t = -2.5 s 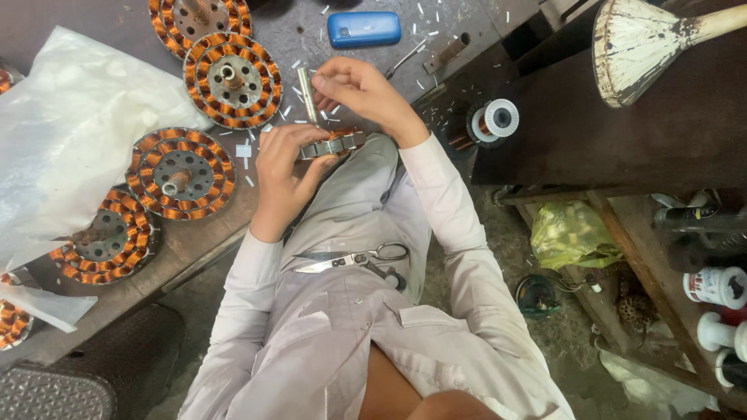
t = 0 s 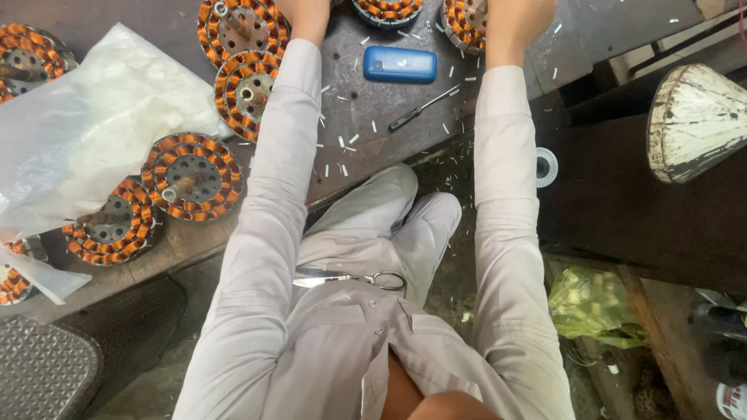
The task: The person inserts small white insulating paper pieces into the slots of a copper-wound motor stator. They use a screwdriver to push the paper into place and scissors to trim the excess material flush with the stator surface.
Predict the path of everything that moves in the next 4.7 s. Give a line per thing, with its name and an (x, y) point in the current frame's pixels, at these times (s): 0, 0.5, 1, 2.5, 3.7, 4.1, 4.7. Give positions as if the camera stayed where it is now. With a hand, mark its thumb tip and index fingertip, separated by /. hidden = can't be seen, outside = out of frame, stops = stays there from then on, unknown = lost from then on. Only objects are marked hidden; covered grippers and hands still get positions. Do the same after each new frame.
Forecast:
copper-wound stator with shiny shaft: hidden (466, 17) (471, 38) stops
copper-wound stator with rusty shaft: hidden hidden (357, 143) (355, 143) (325, 152) stops

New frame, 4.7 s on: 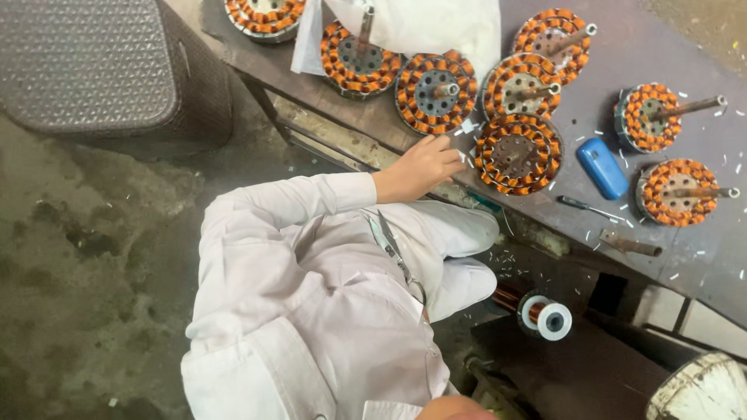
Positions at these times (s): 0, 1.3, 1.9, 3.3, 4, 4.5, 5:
copper-wound stator with rusty shaft: (517, 153) (517, 153) (517, 153) (517, 153) (517, 153) (532, 151) (534, 160)
large metal scissors: (394, 254) (420, 221) (404, 209) (407, 251) stops
small white insulating paper piece: hidden (426, 151) (432, 147) (437, 139) (518, 186) (593, 152) (573, 176)
left hand: (446, 184)/(461, 168) (424, 154)/(427, 142) (430, 151)/(432, 140) (431, 142)/(433, 132) (515, 184)/(518, 188) (567, 149)/(582, 126) (552, 171)/(566, 155)
right hand: (406, 263)/(411, 257) (386, 257)/(396, 249) (393, 210)/(409, 223) (412, 267)/(430, 263) (515, 196)/(523, 194) (596, 157)/(609, 154) (567, 186)/(579, 181)

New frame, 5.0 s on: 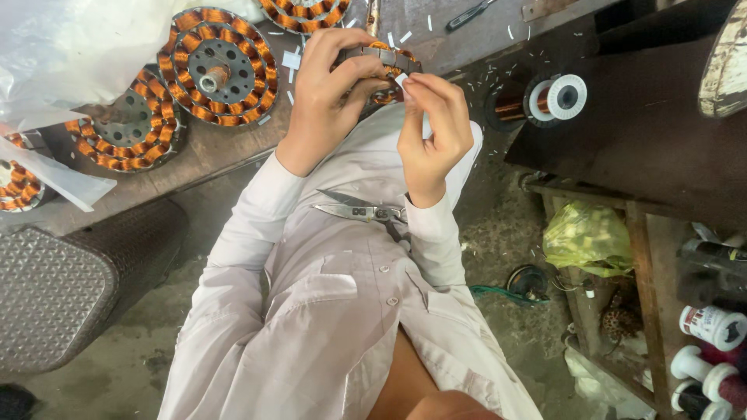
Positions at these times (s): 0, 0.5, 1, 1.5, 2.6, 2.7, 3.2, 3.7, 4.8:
copper-wound stator with rusty shaft: (379, 68) (381, 68) (383, 68) (383, 70) (387, 77) (386, 82) (382, 112) (380, 117) (376, 115)
small white insulating paper piece: (402, 81) (400, 79) (402, 76) (399, 75) (394, 81) (391, 88) (391, 102) (396, 113) (395, 107)
left hand: (387, 85)/(376, 65) (387, 87)/(378, 69) (389, 83)/(381, 67) (387, 87)/(382, 72) (397, 91)/(378, 44) (394, 96)/(379, 50) (393, 119)/(381, 87) (396, 130)/(397, 104) (395, 127)/(381, 88)
right hand: (409, 90)/(410, 82) (406, 86)/(410, 85) (407, 85)/(411, 85) (413, 88)/(406, 83) (406, 87)/(422, 65) (397, 104)/(419, 62) (382, 129)/(401, 88) (376, 139)/(401, 91) (371, 143)/(399, 93)

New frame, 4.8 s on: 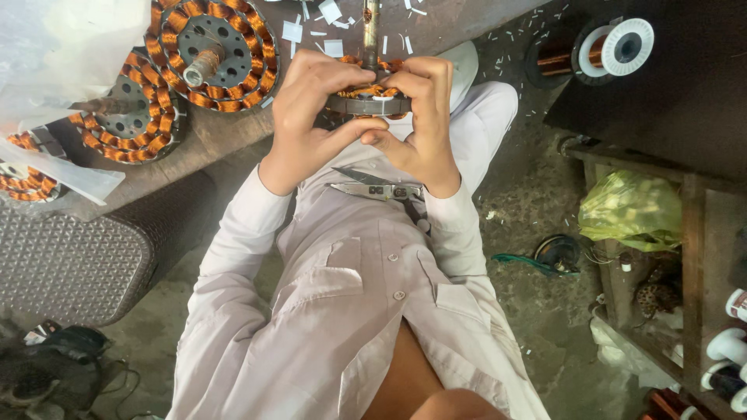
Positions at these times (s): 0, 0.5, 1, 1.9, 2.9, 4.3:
copper-wound stator with rusty shaft: (371, 100) (369, 101) (372, 101) (367, 80) (371, 76) (370, 69)
small white insulating paper piece: (382, 99) (382, 101) (383, 103) (375, 78) (379, 103) (380, 92)
left hand: (382, 122)/(362, 79) (384, 123)/(376, 93) (386, 125)/(376, 92) (368, 100)/(362, 65) (353, 112)/(367, 84) (351, 103)/(354, 59)
right hand: (358, 139)/(390, 80) (361, 135)/(389, 79) (364, 136)/(390, 79) (360, 111)/(384, 89) (372, 119)/(387, 112) (381, 107)/(383, 102)

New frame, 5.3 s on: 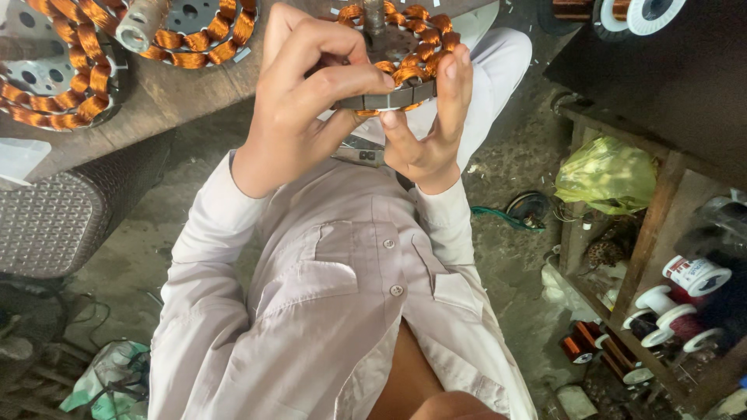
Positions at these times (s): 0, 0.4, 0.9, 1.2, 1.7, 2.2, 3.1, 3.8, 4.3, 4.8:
copper-wound stator with rusty shaft: (388, 61) (389, 58) (385, 53) (396, 39) (426, 30) (420, 28) (397, 28) outside stops
large metal scissors: (372, 155) (372, 155) (372, 155) (372, 155) (372, 155) (372, 155) (370, 168) (380, 136) (366, 172) (381, 170)
small white insulating paper piece: (390, 97) (394, 91) (389, 59) (406, 37) (441, 36) hidden hidden hidden hidden hidden
left hand: (376, 96)/(385, 78) (360, 91)/(386, 71) (376, 76)/(375, 42) (387, 62)/(396, 32) (427, 67)/(451, 26) (445, 38)/(450, 7) outside (372, 55)/(377, 44) (312, 51)/(323, 22) (309, 44)/(307, 35)
right hand: (395, 106)/(388, 112) (396, 100)/(394, 106) (402, 90)/(389, 86) (409, 82)/(399, 71) (430, 97)/(445, 73) (424, 98)/(471, 63) (407, 191)/(407, 183) (425, 213)/(430, 186) (395, 236)/(404, 214) (380, 220)/(384, 212)

